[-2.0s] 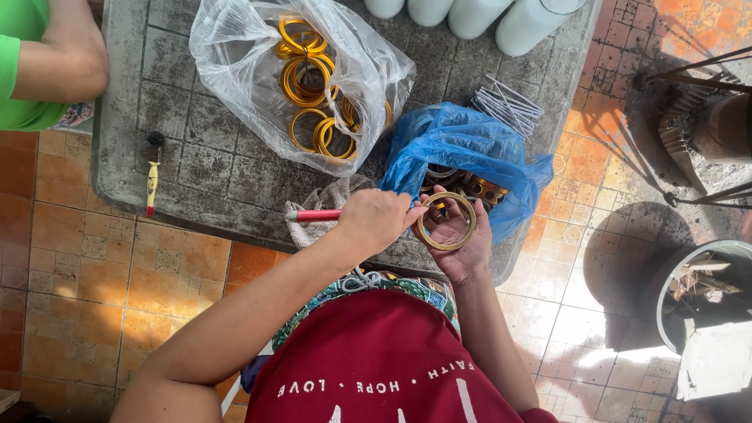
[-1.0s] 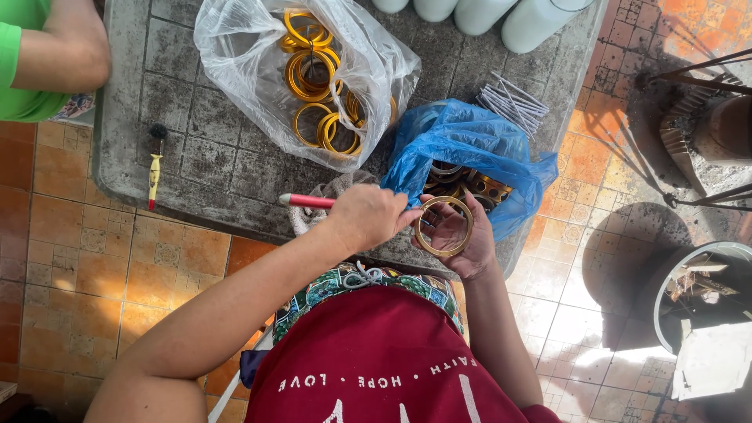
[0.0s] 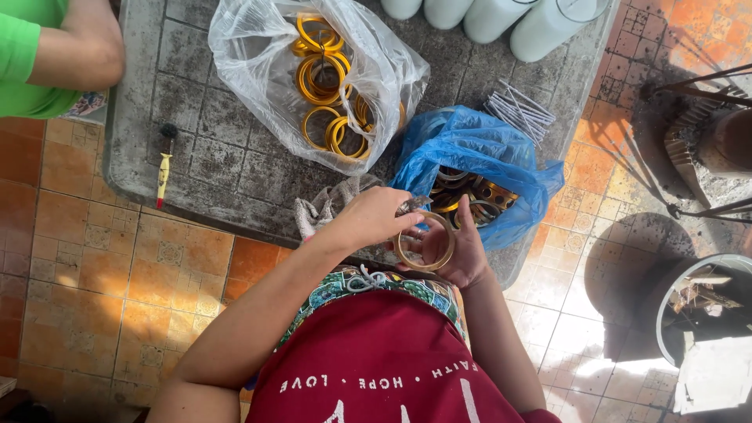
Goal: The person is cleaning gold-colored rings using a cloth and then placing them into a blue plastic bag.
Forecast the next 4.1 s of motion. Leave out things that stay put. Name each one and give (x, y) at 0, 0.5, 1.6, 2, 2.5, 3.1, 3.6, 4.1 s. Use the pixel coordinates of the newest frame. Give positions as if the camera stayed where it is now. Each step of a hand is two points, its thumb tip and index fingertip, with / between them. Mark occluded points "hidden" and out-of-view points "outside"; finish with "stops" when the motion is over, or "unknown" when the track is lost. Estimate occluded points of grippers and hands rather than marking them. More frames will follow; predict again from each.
gold ring: (424, 241) (466, 217) (426, 213) (432, 210) (439, 206) (412, 198) (423, 196) (397, 206)
red-handled utility knife: (374, 220) hidden (256, 178) stops
grey-beige cloth: (329, 207) (329, 207) (347, 211) (392, 221) (384, 225) (378, 229) (349, 230) (338, 242)
left hand: (419, 210)/(408, 205) (426, 202)/(411, 215) (349, 216)/(343, 186) (395, 220)/(414, 209) (410, 253)/(430, 241) (375, 199)/(381, 184) (346, 207)/(358, 200) (373, 207)/(378, 198)
right hand: (469, 198)/(409, 207) (518, 209)/(478, 178) (455, 196)/(422, 178) (436, 188)/(415, 188) (441, 187)/(414, 187) (440, 198)/(424, 193) (431, 207)/(422, 198) (422, 211)/(405, 221)

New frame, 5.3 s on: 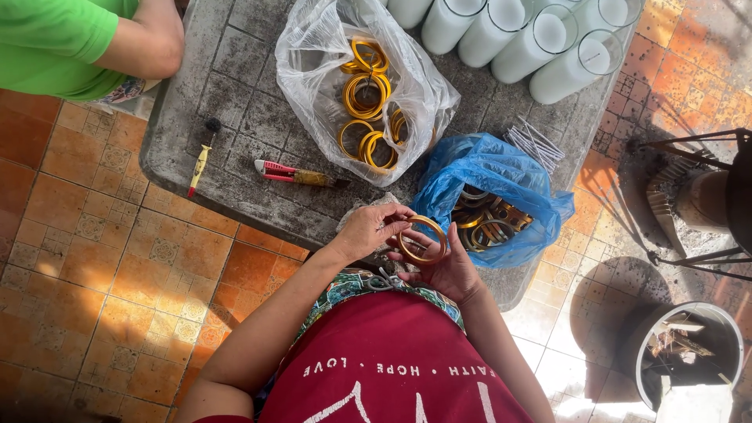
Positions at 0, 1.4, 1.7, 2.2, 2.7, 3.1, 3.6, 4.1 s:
red-handled utility knife: (301, 176) (338, 246) (338, 246) (336, 247) (339, 244) (340, 249) stops
left hand: (410, 225)/(416, 217) (411, 251)/(400, 251) (419, 236)/(396, 240) (422, 241)/(399, 245) (421, 236)/(401, 239) (424, 242)/(403, 245) (421, 246)/(403, 248) (421, 252)/(401, 254)
right hand: (455, 224)/(401, 233) (412, 277)/(422, 220) (415, 275)/(423, 217) (413, 279)/(419, 219) (415, 276)/(422, 215) (413, 276)/(419, 216) stops

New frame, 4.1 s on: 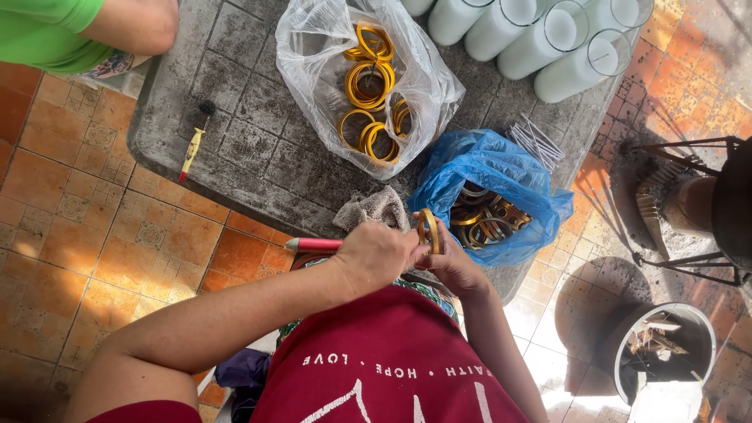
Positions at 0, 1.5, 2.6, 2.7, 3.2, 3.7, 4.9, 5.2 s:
gold ring: (429, 231) (431, 245) (431, 241) (431, 243) (431, 245) (435, 247) (434, 243) (437, 234)
red-handled utility knife: (342, 246) (336, 239) (350, 242) (346, 241) (347, 250) (387, 264) (386, 258) (390, 265)
left hand: (422, 247)/(402, 248) (423, 233)/(401, 242) (430, 221)/(412, 234) (422, 219)/(401, 230) (427, 244)/(405, 248) (444, 240)/(431, 248) (442, 230)/(432, 238) (447, 249)/(430, 253)
right hand: (410, 267)/(415, 214) (405, 278)/(423, 210) (407, 266)/(426, 204) (409, 264)/(425, 205) (416, 265)/(420, 211) (408, 264)/(440, 196) stops

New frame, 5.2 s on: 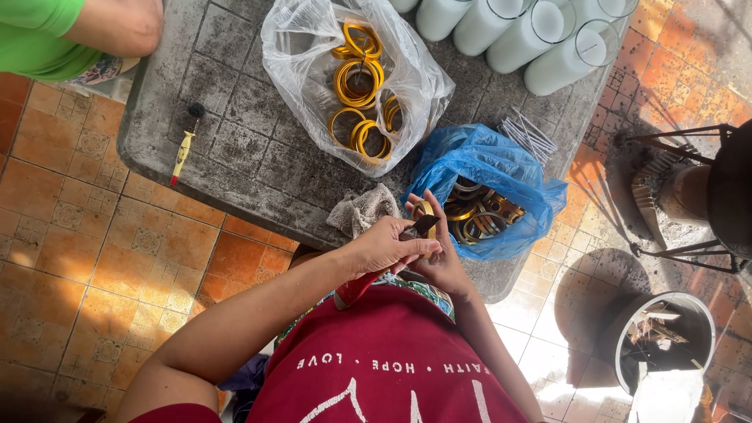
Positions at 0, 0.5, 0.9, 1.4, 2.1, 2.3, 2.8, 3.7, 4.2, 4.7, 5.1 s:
gold ring: (429, 233) (430, 232) (425, 234) (423, 235) (421, 232) (420, 230) (420, 247) (415, 275) (427, 230) (435, 223) (437, 222)
red-handled utility knife: (381, 264) (348, 250) (341, 255) (339, 249) (341, 244) (341, 239) (300, 191) (301, 186) (301, 186) (354, 224) (374, 239)
left hand: (439, 247)/(422, 252) (426, 240)/(405, 244) (418, 238)/(396, 248) (415, 220)/(394, 241) (416, 218)/(395, 240) (415, 213)/(397, 240) (349, 197)/(343, 182) (445, 243)/(433, 232) (312, 197)/(313, 175) (397, 227)/(386, 214) (427, 237)/(416, 237)
right hand: (399, 260)/(429, 193) (408, 250)/(427, 199) (403, 254)/(420, 203) (403, 249)/(418, 203) (402, 248)/(416, 201) (400, 247)/(416, 199) (425, 264)/(390, 226) (428, 288)/(382, 273) (399, 253)/(419, 195) (415, 227)/(434, 190) (421, 230)/(433, 193)

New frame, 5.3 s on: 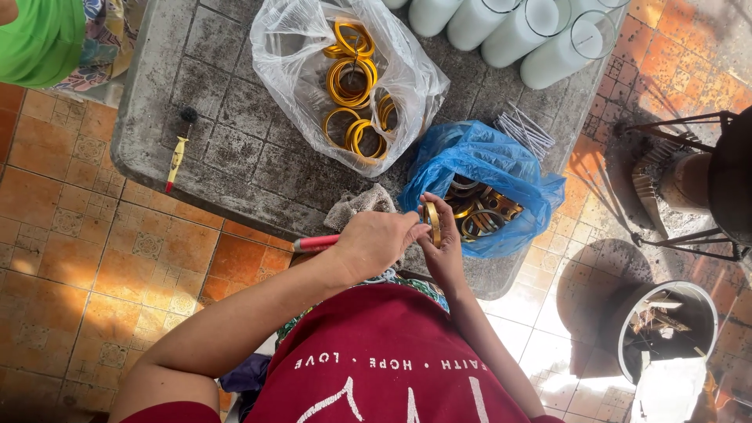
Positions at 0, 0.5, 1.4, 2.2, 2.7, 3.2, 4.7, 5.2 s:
gold ring: (432, 223) (429, 224) (423, 228) (426, 227) (434, 230) (428, 227) (462, 235) (448, 234)
red-handled utility knife: (347, 240) (347, 236) (345, 246) (371, 225) (353, 223) (351, 253) (297, 178) (297, 178)
grey-beige cloth: (363, 210) (363, 210) (363, 210) (363, 210) (363, 210) (363, 210) (413, 209) (419, 191)
left hand: (418, 226)/(415, 223) (425, 226)/(406, 235) (420, 230)/(401, 238) (418, 216)/(414, 215) (422, 206)/(406, 203) (429, 241)/(412, 236) (400, 232)/(419, 203) (412, 201)/(441, 184)
right hand: (416, 228)/(428, 195) (413, 230)/(423, 195) (411, 233)/(418, 198) (406, 253)/(439, 189) (415, 234)/(433, 199) (410, 230)/(427, 195) (486, 216)/(456, 199) (472, 216)/(444, 203)

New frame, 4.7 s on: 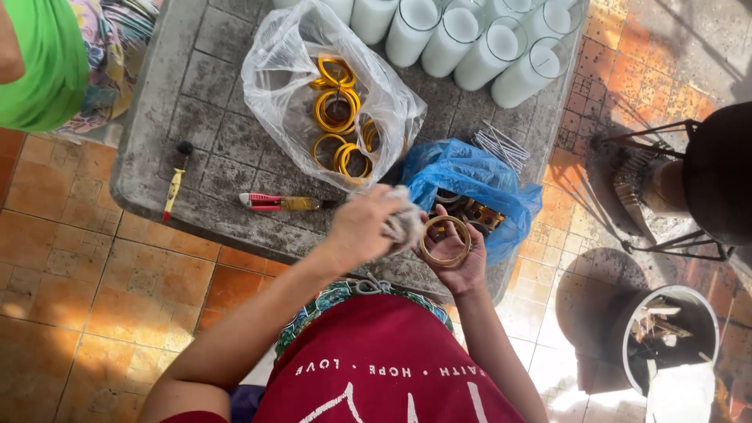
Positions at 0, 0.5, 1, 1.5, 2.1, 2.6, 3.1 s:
gold ring: (445, 241) (433, 240) (430, 237) (346, 123) stops
grey-beige cloth: (399, 221) (405, 205) (347, 235) stops
left hand: (387, 242)/(404, 214) (397, 212)/(422, 194) (410, 241)/(403, 228) (362, 188)/(352, 174) (428, 176)/(426, 158) (450, 183)/(454, 161) (466, 210)/(463, 211)
right hand: (468, 223)/(439, 209) (456, 224)/(429, 213) (452, 222)/(424, 207) (452, 210)/(450, 192) (460, 189)/(458, 175) (495, 210)/(483, 211) (501, 210)/(483, 217)

